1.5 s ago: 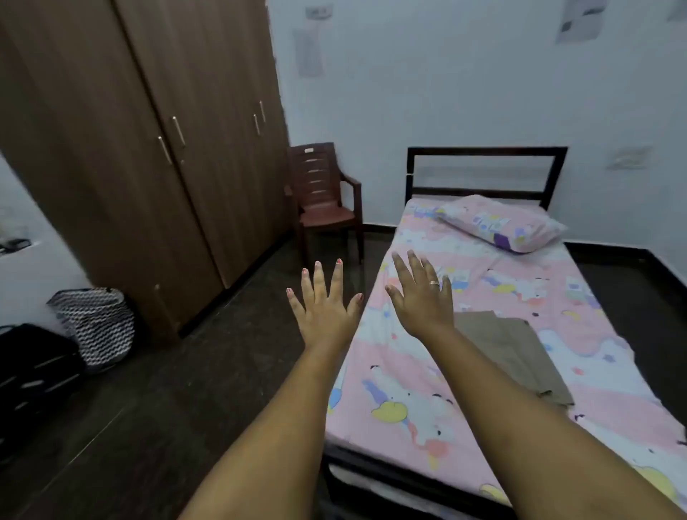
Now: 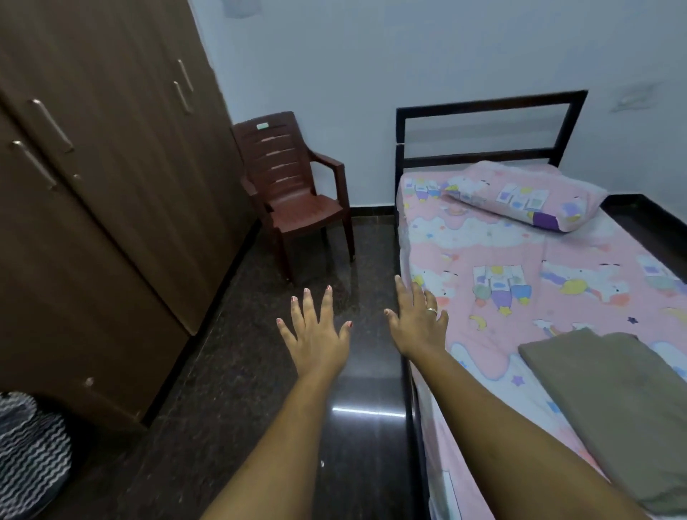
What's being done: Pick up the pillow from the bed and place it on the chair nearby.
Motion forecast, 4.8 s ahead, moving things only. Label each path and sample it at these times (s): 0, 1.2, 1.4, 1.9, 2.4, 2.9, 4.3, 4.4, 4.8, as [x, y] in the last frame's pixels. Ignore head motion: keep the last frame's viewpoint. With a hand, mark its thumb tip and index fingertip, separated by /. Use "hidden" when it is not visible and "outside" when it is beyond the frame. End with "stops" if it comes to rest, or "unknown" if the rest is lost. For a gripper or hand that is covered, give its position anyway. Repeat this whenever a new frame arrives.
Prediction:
pink unicorn-print pillow: [526, 195] [526, 195] [526, 195] [526, 195] [519, 197] [516, 203] [456, 210] [454, 206] [440, 173]
left hand: [348, 317]/[326, 283] [378, 177]/[373, 161] [395, 159]/[393, 146] [453, 150]/[454, 143] [464, 184]/[457, 194] [470, 182]/[469, 187] [437, 170]/[433, 182] [435, 166]/[431, 179] [416, 130]/[410, 138]
right hand: [389, 305]/[401, 272] [400, 179]/[410, 168] [418, 163]/[427, 153] [472, 147]/[483, 138] [496, 177]/[504, 170] [500, 183]/[500, 187] [474, 167]/[482, 179] [473, 165]/[480, 174] [456, 131]/[461, 136]

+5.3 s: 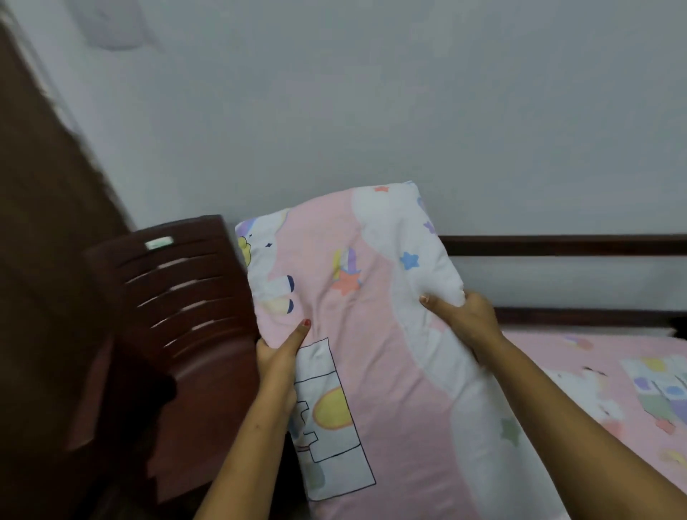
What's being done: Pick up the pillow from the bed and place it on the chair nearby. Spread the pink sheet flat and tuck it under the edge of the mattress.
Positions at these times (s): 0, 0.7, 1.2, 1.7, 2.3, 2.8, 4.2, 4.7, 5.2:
pink unicorn-print pillow: [386, 370] [194, 334] [179, 288] [191, 259] [169, 256] [170, 268] [144, 276] [144, 276] hidden
left hand: [309, 322]/[289, 320] [121, 358]/[110, 360] [123, 318]/[119, 325] [146, 308]/[148, 321] [150, 310]/[156, 315] [176, 309]/[177, 314] [234, 268]/[232, 249] [375, 342]/[382, 329] [460, 399]/[473, 389]
right hand: [422, 297]/[435, 301] [201, 267]/[211, 265] [174, 242]/[184, 240] [154, 231]/[160, 229] [128, 243]/[131, 238] [150, 263]/[156, 255] [251, 252]/[254, 235] [409, 313]/[419, 296] [521, 414]/[544, 403]

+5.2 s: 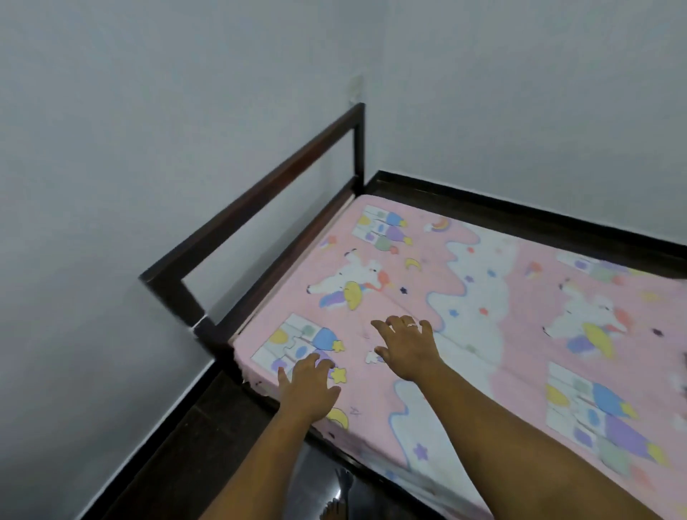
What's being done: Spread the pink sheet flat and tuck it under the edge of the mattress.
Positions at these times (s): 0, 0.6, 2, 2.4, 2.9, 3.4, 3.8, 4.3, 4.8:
pink unicorn-print bed sheet: [494, 332] [494, 332] [407, 277] [406, 277] [400, 278] [396, 273] stops
left hand: [338, 381]/[333, 360] [358, 361]/[358, 344] [367, 316]/[366, 306] [385, 308]/[383, 293] [383, 301]/[379, 288] [380, 285]/[374, 273] [383, 283]/[375, 271] [384, 271]/[377, 257] [388, 261]/[381, 244]
right hand: [377, 341]/[376, 316] [407, 342]/[413, 320] [399, 315]/[404, 310] [412, 304]/[409, 304] [395, 283]/[402, 287] [390, 275]/[403, 278] [394, 277]/[393, 282] [400, 258]/[409, 255] [410, 255]/[408, 256]

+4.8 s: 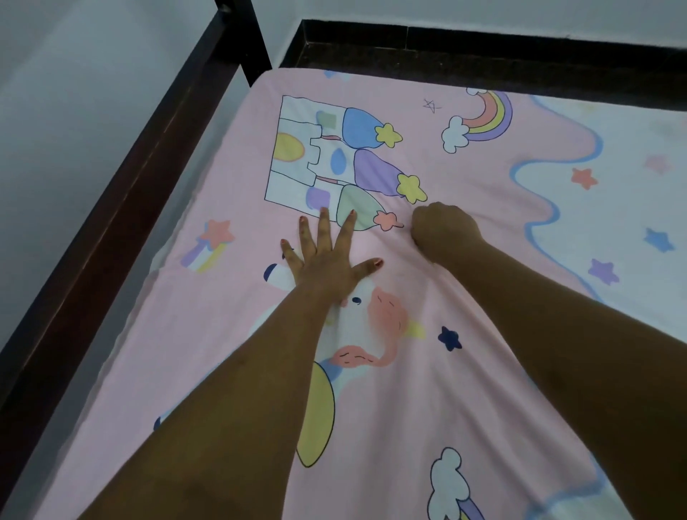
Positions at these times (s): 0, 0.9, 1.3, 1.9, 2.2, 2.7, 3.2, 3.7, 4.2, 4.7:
pink unicorn-print bed sheet: [419, 306] [418, 283] [414, 279] [419, 264] [423, 255] [405, 274] [373, 310] [312, 386] [283, 467] [342, 519]
left hand: [379, 256]/[350, 209] [390, 225]/[352, 167] [390, 224]/[352, 153] [392, 215]/[351, 143] [390, 211]/[351, 137] [382, 205]/[351, 136] [265, 236]/[261, 205] outside/[37, 495] outside outside
right hand: [433, 225]/[426, 223] [429, 158]/[431, 145] [478, 106]/[482, 98] [464, 125]/[458, 121] [480, 79]/[475, 69] [379, 189]/[377, 166] [370, 187]/[376, 159] [83, 459]/[99, 396] outside outside

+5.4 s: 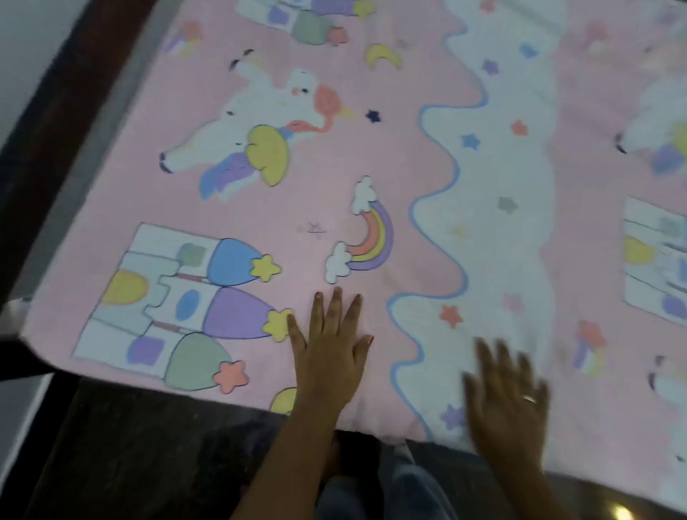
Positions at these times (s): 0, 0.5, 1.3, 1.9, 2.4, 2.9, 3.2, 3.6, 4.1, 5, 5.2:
pink unicorn-print bed sheet: [408, 225] [534, 270] [646, 332] [637, 336] [615, 326] [519, 297] [456, 291] [406, 295] [379, 301] [267, 282] [255, 287]
left hand: [364, 337]/[353, 305] [450, 363]/[445, 332] [627, 410]/[617, 371] outside/[670, 401] [654, 469]/[648, 421] [440, 426]/[405, 379] [269, 404]/[234, 384] [312, 395]/[295, 358] [273, 402]/[255, 362] [104, 381]/[131, 368] [100, 362]/[155, 345]
right hand: [470, 375]/[481, 350] [467, 354]/[468, 328] [665, 414]/[662, 386] outside outside [449, 464]/[439, 462] [359, 434]/[350, 387] [350, 423]/[356, 361] [281, 423]/[298, 363] [163, 456]/[130, 427] [168, 410]/[143, 369]

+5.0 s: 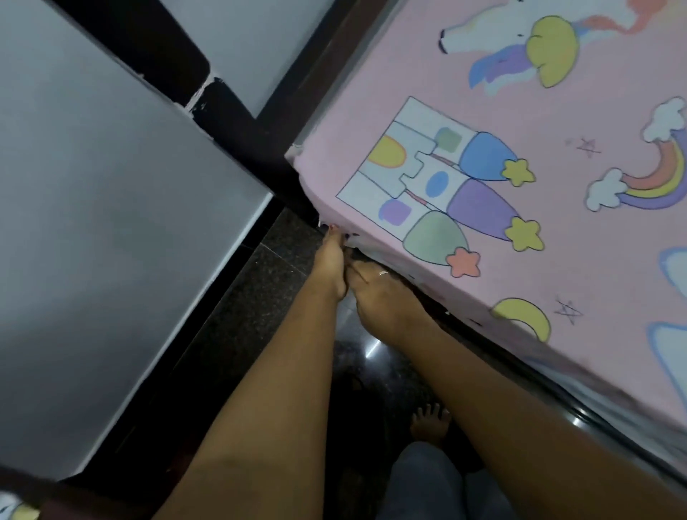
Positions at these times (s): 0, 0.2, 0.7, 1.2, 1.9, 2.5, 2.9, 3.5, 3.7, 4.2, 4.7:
pink unicorn-print bed sheet: [526, 182] [491, 191] [501, 191] [598, 193] outside outside outside outside outside outside outside
left hand: [340, 226]/[353, 228] [331, 214]/[366, 220] [342, 252]/[350, 243] [446, 212]/[434, 179] outside/[685, 300] outside outside outside outside outside outside
right hand: [368, 304]/[348, 271] [367, 275]/[357, 233] [357, 274]/[352, 269] [471, 222]/[479, 191] outside outside outside outside outside outside outside

